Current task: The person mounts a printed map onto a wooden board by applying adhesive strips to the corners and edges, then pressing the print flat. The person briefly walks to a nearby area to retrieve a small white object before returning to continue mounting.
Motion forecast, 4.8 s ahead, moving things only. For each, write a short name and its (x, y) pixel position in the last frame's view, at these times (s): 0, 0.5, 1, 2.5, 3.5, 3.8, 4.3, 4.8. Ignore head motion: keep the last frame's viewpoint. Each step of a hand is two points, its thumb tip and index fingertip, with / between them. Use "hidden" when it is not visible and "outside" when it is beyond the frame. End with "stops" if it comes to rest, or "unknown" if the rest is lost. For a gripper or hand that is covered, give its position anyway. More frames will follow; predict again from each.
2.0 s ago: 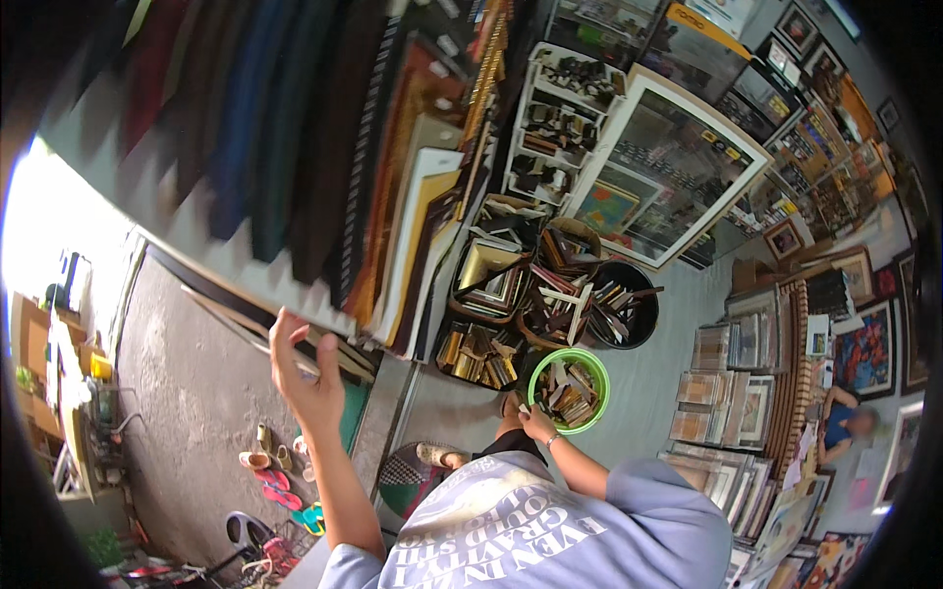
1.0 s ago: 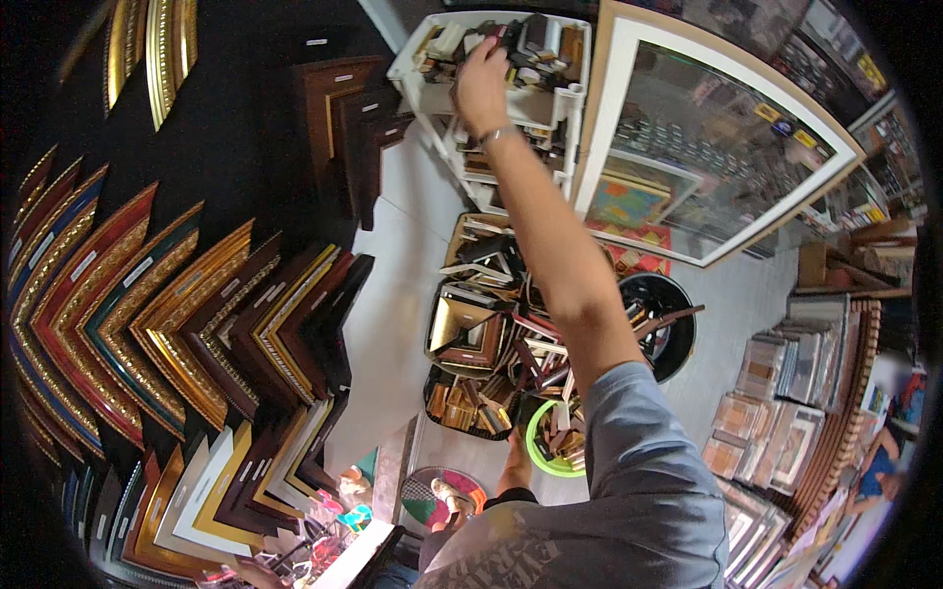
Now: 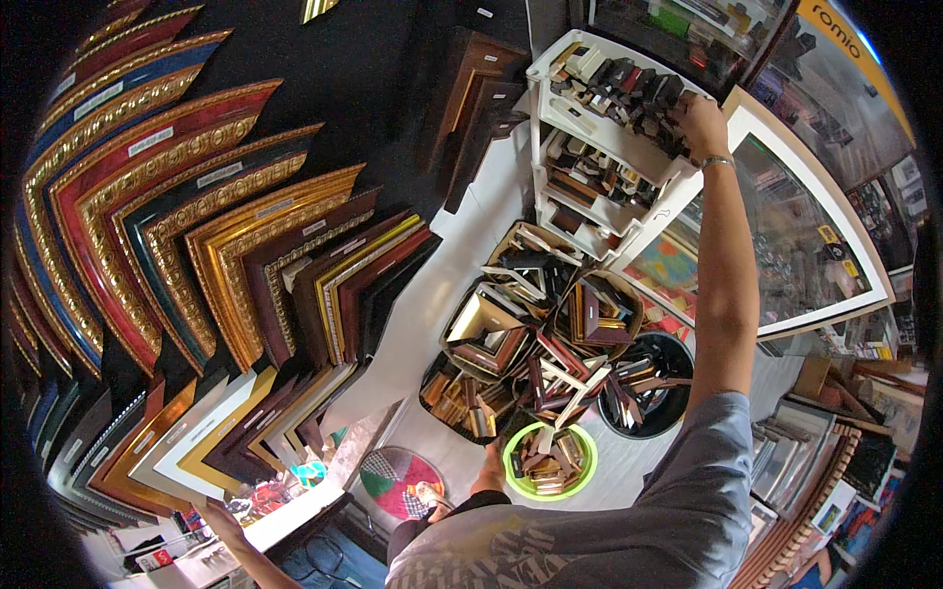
small white rectangular block: hidden hidden hidden hidden (217, 492) (199, 453) (134, 340) (220, 296)
left hand: (192, 495)/(191, 480) (209, 483)/(208, 476) (205, 489)/(209, 484) (242, 477)/(242, 471) (221, 496)/(229, 488) (219, 471)/(226, 463) (261, 464)/(265, 466) (193, 371)/(197, 372)
right hand: (673, 112)/(680, 103) (678, 97)/(682, 91) (756, 53)/(762, 62) (528, 356)/(516, 366) (219, 497)/(216, 485) (199, 456)/(198, 446) (130, 335)/(132, 332) (214, 289)/(219, 282)

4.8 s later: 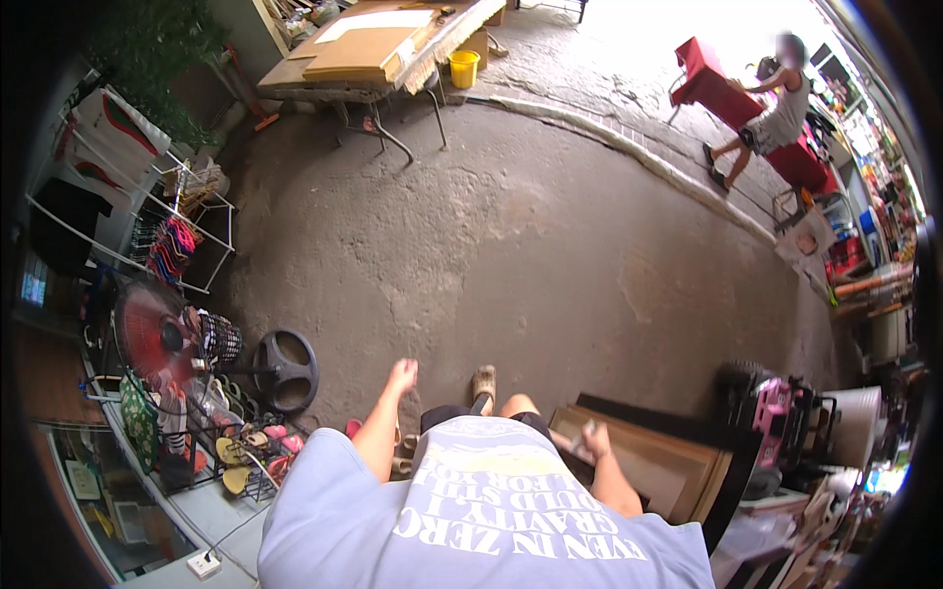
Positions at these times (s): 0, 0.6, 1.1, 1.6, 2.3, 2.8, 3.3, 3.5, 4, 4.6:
small white rectangular block: (575, 443) (624, 233) (610, 127) (604, 116) outside outside stops
Saint-Germain map print on backing board: hidden outside outside outside outside (457, 18) (457, 16) (457, 17) (457, 22) (456, 25)
left hand: (419, 365)/(419, 371) (483, 250)/(476, 262) (487, 137)/(489, 145) (506, 58)/(507, 63) outside (421, 4)/(410, 5) (424, 4)/(413, 5) (424, 5)/(412, 5) (412, 8)/(410, 10) (409, 11)/(407, 13)
right hand: (582, 424)/(592, 424) (615, 248)/(623, 253) (604, 150)/(612, 154) (599, 134)/(604, 139) (517, 5)/(515, 7) (500, 4)/(500, 7) stops

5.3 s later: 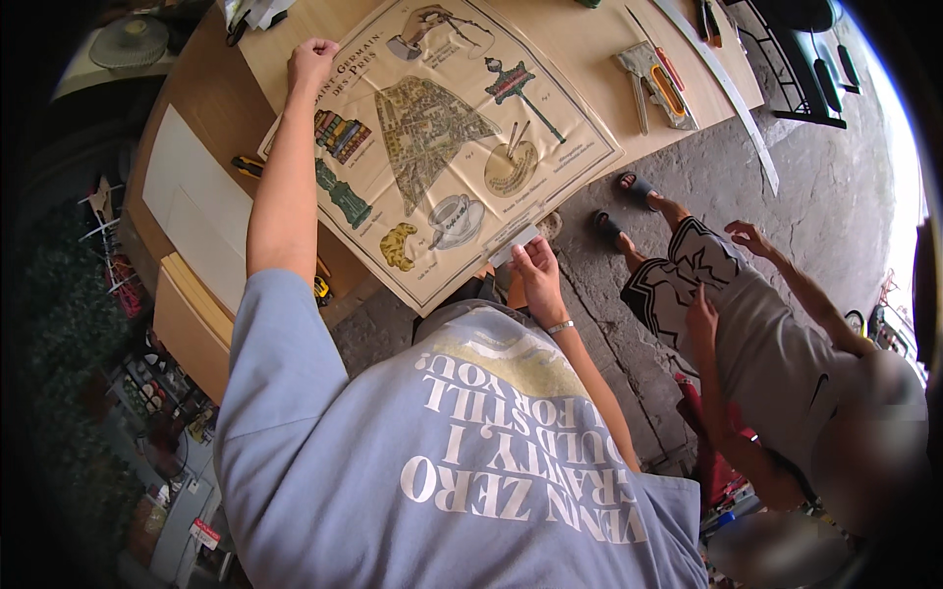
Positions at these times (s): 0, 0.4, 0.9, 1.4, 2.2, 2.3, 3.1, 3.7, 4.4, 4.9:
small white rectangular block: (511, 244) (591, 246) (609, 66) (585, 40) stops
Saint-Germain map print on backing board: (432, 138) (441, 131) (428, 135) (433, 139) (436, 140) (436, 140) (433, 142) (381, 111) (397, 121) (386, 181)
left hand: (336, 45)/(332, 48) (343, 43)/(338, 47) (318, 173)/(311, 171) (427, 310)/(427, 310) (339, 258)/(336, 256) (330, 240)/(325, 238) (273, 171)/(280, 172) (188, 299)/(190, 283) (229, 90)/(178, 65) (206, 108)/(155, 110)
right hand: (516, 246)/(517, 237) (584, 253)/(588, 241) (607, 76)/(618, 50) (608, 142)/(621, 131) (603, 109)/(611, 101) (593, 97)/(601, 88) (528, 39)/(533, 44) outside outside outside

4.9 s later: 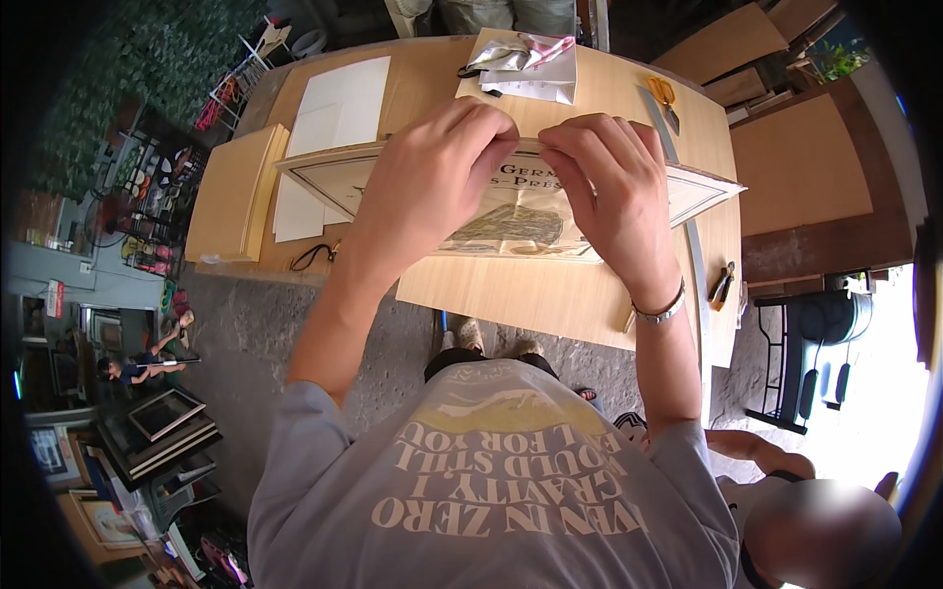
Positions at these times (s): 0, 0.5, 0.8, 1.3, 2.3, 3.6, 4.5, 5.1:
Saint-Germain map print on backing board: (516, 221) (510, 224) (509, 225) (506, 231) (506, 227) (534, 208) (496, 214) (483, 222)
strip of clear adhesive tape: hidden hidden hidden hidden hidden hidden (544, 124) (521, 127)
left hand: (504, 150)/(502, 134) (508, 146)/(498, 138) (505, 150)/(499, 143) (515, 156)/(511, 152) (511, 169)/(508, 152) (485, 109)/(469, 100) (510, 145)/(494, 128) (519, 146)/(501, 115)
right hand: (549, 155)/(555, 141) (549, 150)/(553, 145) (548, 150)/(552, 148) (539, 155)/(538, 143) (540, 172)/(547, 157) (673, 218)/(669, 218) (566, 116)/(568, 106) (527, 116)/(542, 111)

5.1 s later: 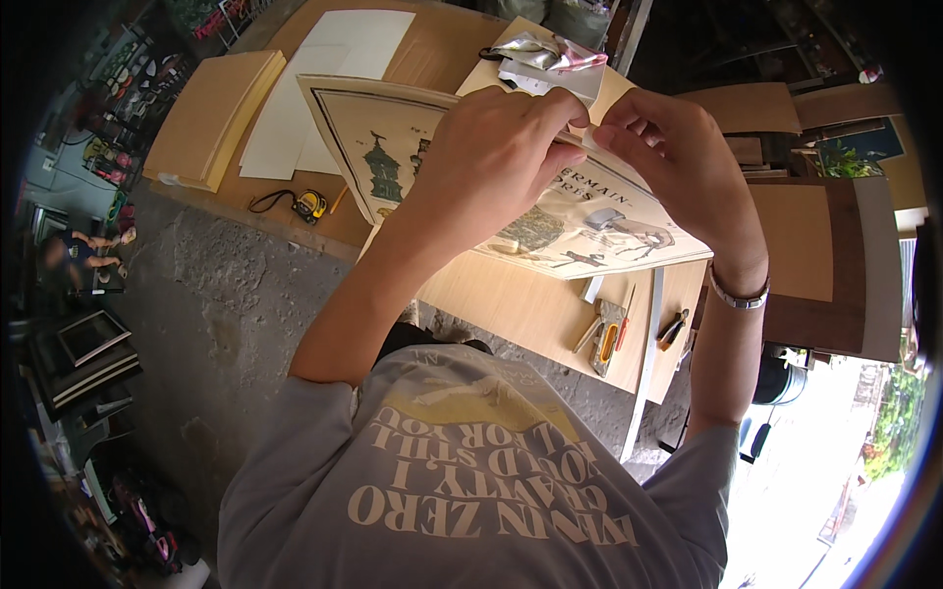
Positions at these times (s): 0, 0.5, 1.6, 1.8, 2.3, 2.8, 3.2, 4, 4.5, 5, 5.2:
strip of clear adhesive tape: (585, 138) (581, 134) (581, 115) (592, 120) hidden hidden hidden hidden hidden hidden hidden
left hand: (577, 156)/(575, 120) (580, 154)/(573, 114) (574, 141)/(578, 92) (584, 137)/(577, 102) (591, 111)/(577, 101) (589, 117)/(571, 110) (586, 121)/(567, 112) (589, 129)/(582, 114) (583, 143)/(577, 122) (568, 135)/(559, 110) (582, 137)/(572, 102)
right hand: (599, 131)/(609, 131) (594, 133)/(600, 130) (607, 138)/(612, 137) (608, 134)/(612, 132) (611, 116)/(611, 119) (601, 123)/(600, 128) (599, 123)/(601, 134) (597, 123)/(591, 134) (603, 123)/(602, 131) (603, 141)/(602, 124) (593, 135)/(593, 121)

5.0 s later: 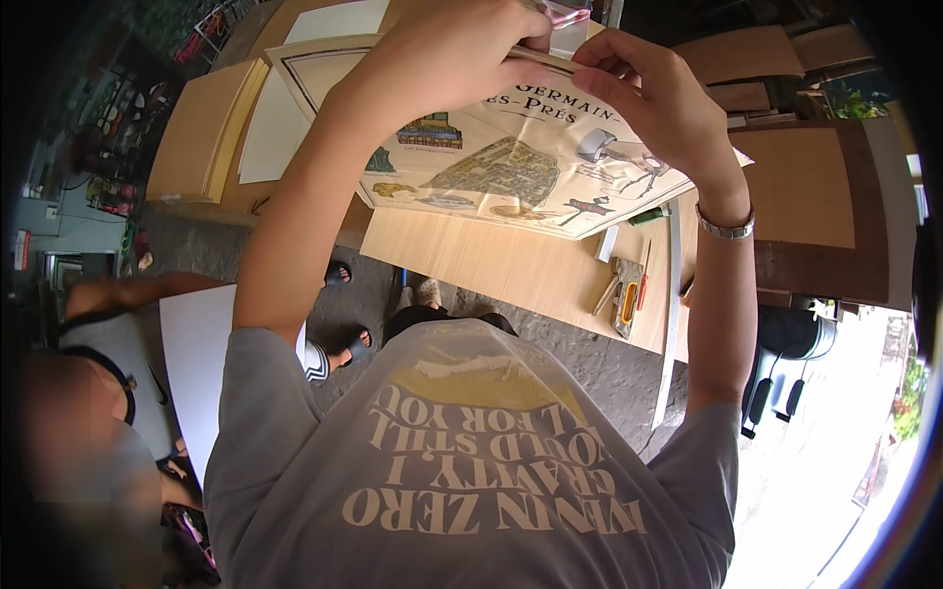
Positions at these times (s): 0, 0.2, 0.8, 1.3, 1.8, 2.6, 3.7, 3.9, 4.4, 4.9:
Saint-Germain map print on backing board: (498, 168) (501, 169) (502, 163) (497, 117) (442, 101) (503, 97) (496, 153) (491, 153) (490, 152) (476, 87)
left hand: (537, 74)/(524, 53) (552, 73)/(537, 42) (540, 71)/(525, 33) outside (281, 97)/(295, 97) (409, 176)/(406, 176) (519, 61)/(532, 50) (514, 66)/(532, 52) (524, 59)/(534, 44) outside
right hand: (577, 75)/(574, 60) (565, 71)/(564, 58) (559, 62)/(568, 54) (637, 215)/(635, 210) (581, 191)/(584, 176) (674, 64)/(677, 57) (564, 73)/(574, 70) (564, 70)/(576, 71) (564, 65)/(576, 64) (696, 237)/(699, 225)

